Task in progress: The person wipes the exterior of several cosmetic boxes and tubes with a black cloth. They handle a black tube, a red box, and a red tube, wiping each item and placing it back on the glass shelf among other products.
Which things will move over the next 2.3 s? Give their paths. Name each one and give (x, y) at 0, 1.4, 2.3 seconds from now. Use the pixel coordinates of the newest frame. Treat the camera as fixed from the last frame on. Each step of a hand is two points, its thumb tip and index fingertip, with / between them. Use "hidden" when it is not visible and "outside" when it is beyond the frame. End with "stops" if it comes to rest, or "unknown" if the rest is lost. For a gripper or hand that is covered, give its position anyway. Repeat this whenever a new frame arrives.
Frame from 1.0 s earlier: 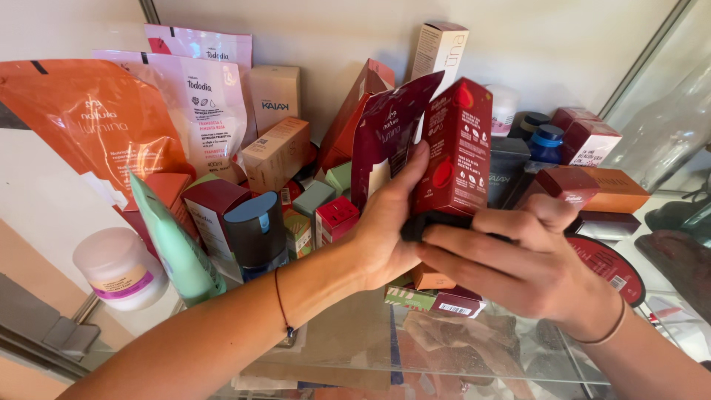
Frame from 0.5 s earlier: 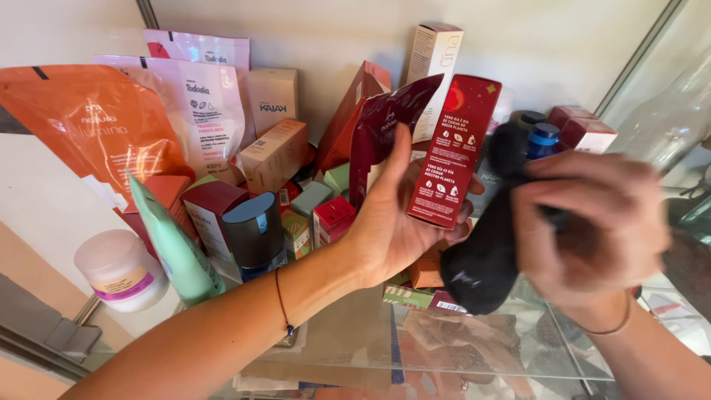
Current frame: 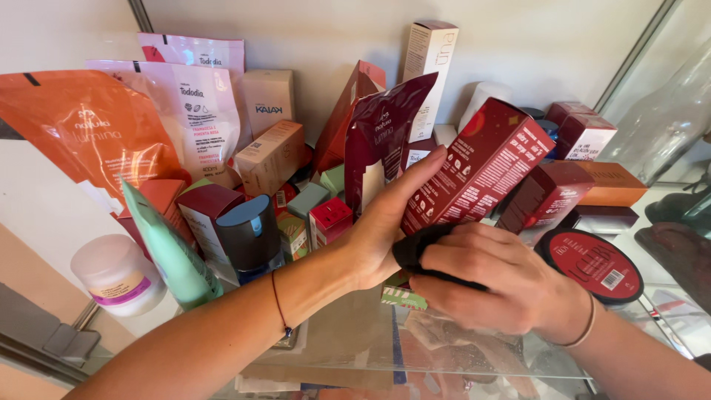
red cosmetic box: (480, 169) (523, 140) (514, 185)
black cloth: (428, 251) (612, 250) (593, 271)
left hand: (445, 160)/(478, 179) (480, 215)/(453, 149) (483, 236)/(471, 191)
right hand: (429, 295)/(417, 287) (574, 135)/(584, 86) (544, 171)/(515, 135)

